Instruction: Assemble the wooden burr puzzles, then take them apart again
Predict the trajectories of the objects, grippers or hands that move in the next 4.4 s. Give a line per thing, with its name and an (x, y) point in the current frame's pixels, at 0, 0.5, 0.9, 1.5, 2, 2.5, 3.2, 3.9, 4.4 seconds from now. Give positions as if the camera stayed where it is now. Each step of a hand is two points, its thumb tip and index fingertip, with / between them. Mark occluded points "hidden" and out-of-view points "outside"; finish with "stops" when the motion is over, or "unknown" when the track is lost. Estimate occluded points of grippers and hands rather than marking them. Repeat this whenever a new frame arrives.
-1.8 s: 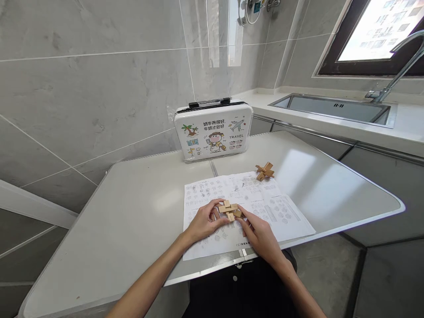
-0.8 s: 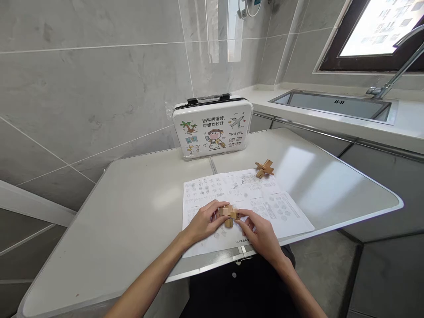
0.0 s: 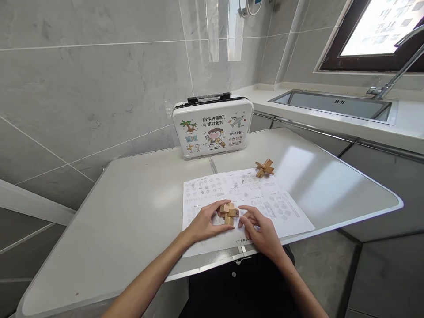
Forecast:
light chunky wooden burr puzzle: (229, 213) (230, 214) (231, 215) (258, 193) (274, 182) stops
left hand: (233, 229)/(231, 202) (234, 228)/(234, 203) (234, 228)/(237, 207) (219, 210)/(219, 192) (211, 200)/(214, 194) stops
right hand: (242, 217)/(238, 209) (240, 215)/(237, 219) (240, 215)/(239, 224) (265, 194)/(264, 196) (279, 183)/(282, 189) (279, 184)/(282, 189) (267, 201)/(268, 206) stops

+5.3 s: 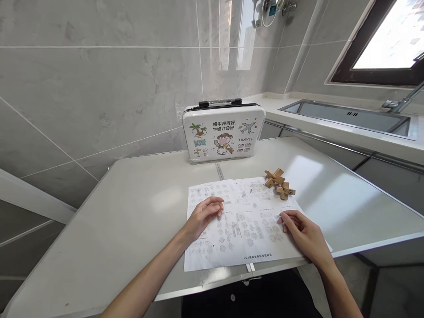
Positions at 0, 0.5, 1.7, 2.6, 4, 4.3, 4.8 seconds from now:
brown flat-slat wooden burr puzzle: (274, 178) (274, 178) (274, 178) (274, 178) (263, 178) (242, 177) (218, 197)
left hand: (220, 206)/(224, 203) (220, 207)/(224, 203) (219, 208)/(223, 204) (218, 208)/(222, 204) (217, 208)/(221, 204) (215, 206)/(219, 202) (211, 198)/(213, 195)
right hand: (282, 215)/(281, 219) (282, 215)/(281, 219) (281, 216)/(280, 220) (279, 217)/(279, 220) (262, 172)/(263, 174) (240, 170)/(242, 169) (217, 189)/(215, 187)

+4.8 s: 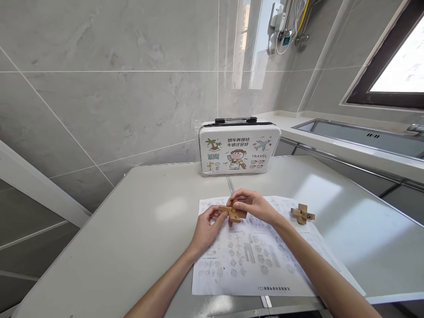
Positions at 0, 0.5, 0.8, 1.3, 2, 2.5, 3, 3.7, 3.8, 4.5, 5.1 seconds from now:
brown flat-slat wooden burr puzzle: (233, 213) (224, 204) (226, 204) (227, 204) (222, 207) (223, 208) (222, 211) (224, 211) (224, 211) (227, 216) (232, 199)
left hand: (227, 213)/(228, 210) (219, 206)/(220, 205) (221, 208)/(223, 204) (218, 204)/(218, 197) (233, 221)/(218, 197) (234, 222)/(219, 197) (232, 223)/(218, 197) (233, 224)/(221, 196) (234, 224)/(217, 194) (212, 200)/(204, 192) (215, 209)/(206, 196)
right hand: (234, 205)/(231, 202) (235, 196)/(233, 209) (235, 199)/(237, 206) (236, 200)/(236, 204) (229, 205)/(230, 206) (232, 207)/(229, 208) (232, 205)/(233, 213) (235, 203)/(239, 213) (235, 203)/(239, 212) (235, 204)/(240, 214) (243, 192)/(244, 202)

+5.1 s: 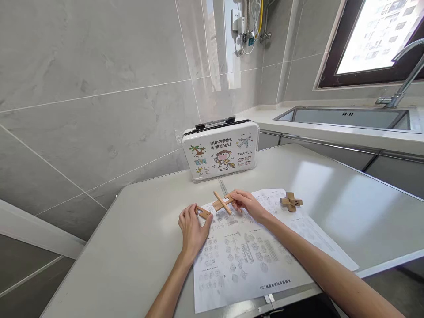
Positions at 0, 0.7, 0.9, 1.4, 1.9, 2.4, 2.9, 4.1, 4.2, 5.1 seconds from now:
brown flat-slat wooden burr puzzle: (223, 203) (221, 208) (217, 213) (217, 214) (219, 212) (221, 210) (222, 208) (229, 195) (225, 196) (218, 208)
left hand: (209, 215)/(199, 204) (223, 225)/(207, 198) (226, 228)/(206, 198) (223, 226)/(205, 202) (223, 226)/(205, 203) (222, 227)/(206, 203) (222, 227)/(206, 203) (218, 219)/(200, 201) (219, 220)/(202, 201) (217, 219)/(205, 204)
right hand: (231, 194)/(234, 204) (228, 198)/(232, 207) (224, 202)/(232, 211) (223, 204)/(231, 213) (226, 199)/(234, 209) (227, 199)/(237, 208) (229, 198)/(237, 208) (238, 186)/(242, 197) (234, 190)/(236, 200) (226, 207)/(235, 213)

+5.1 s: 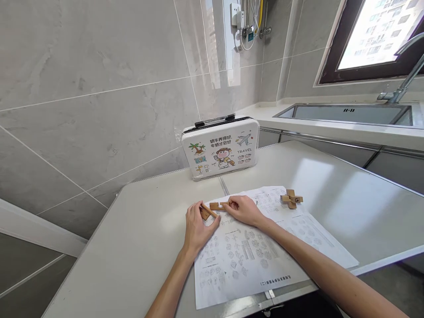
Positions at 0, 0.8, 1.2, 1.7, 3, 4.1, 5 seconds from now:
light chunky wooden burr puzzle: (291, 199) (291, 199) (291, 199) (291, 199) (291, 199) (288, 197) (213, 211)
brown flat-slat wooden burr puzzle: (218, 206) (216, 205) (215, 206) (217, 210) (212, 209) (203, 204) (203, 204)
brown notched wooden slat: (204, 215) (204, 215) (204, 216) (206, 217) (206, 216) (193, 212) (193, 212)
brown slotted wooden slat: (209, 210) (211, 213) (210, 211) (210, 212) (210, 212) (199, 207) (199, 207)
left hand: (217, 217)/(205, 202) (217, 215)/(211, 202) (215, 215)/(205, 202) (215, 215)/(207, 202) (216, 214)/(207, 201) (223, 225)/(227, 215) (217, 215)/(215, 204)
right hand: (225, 205)/(235, 211) (224, 204)/(236, 211) (224, 206)/(232, 212) (223, 210)/(222, 210) (224, 212)/(221, 211) (289, 194)/(297, 199) (222, 212)/(223, 213)

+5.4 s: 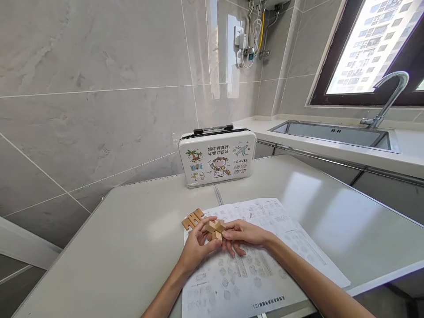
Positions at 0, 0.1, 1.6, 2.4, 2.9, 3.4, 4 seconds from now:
light chunky wooden burr puzzle: (215, 231) (218, 234) (216, 220) (216, 212) (215, 217) (219, 217) (221, 226)
light notched wooden block: hidden hidden hidden hidden (210, 221) (201, 210) (202, 211)
left hand: (221, 241)/(217, 219) (224, 245)/(221, 222) (224, 243)/(217, 223) (220, 233)/(213, 218) (212, 224)/(215, 225) (201, 216)/(205, 222) (204, 216)/(207, 226)
right hand: (224, 237)/(223, 244) (226, 246)/(223, 250) (223, 221)/(221, 216) (226, 217)/(223, 213) (224, 224)/(220, 222) (224, 220)/(228, 218) (227, 235)/(231, 232)

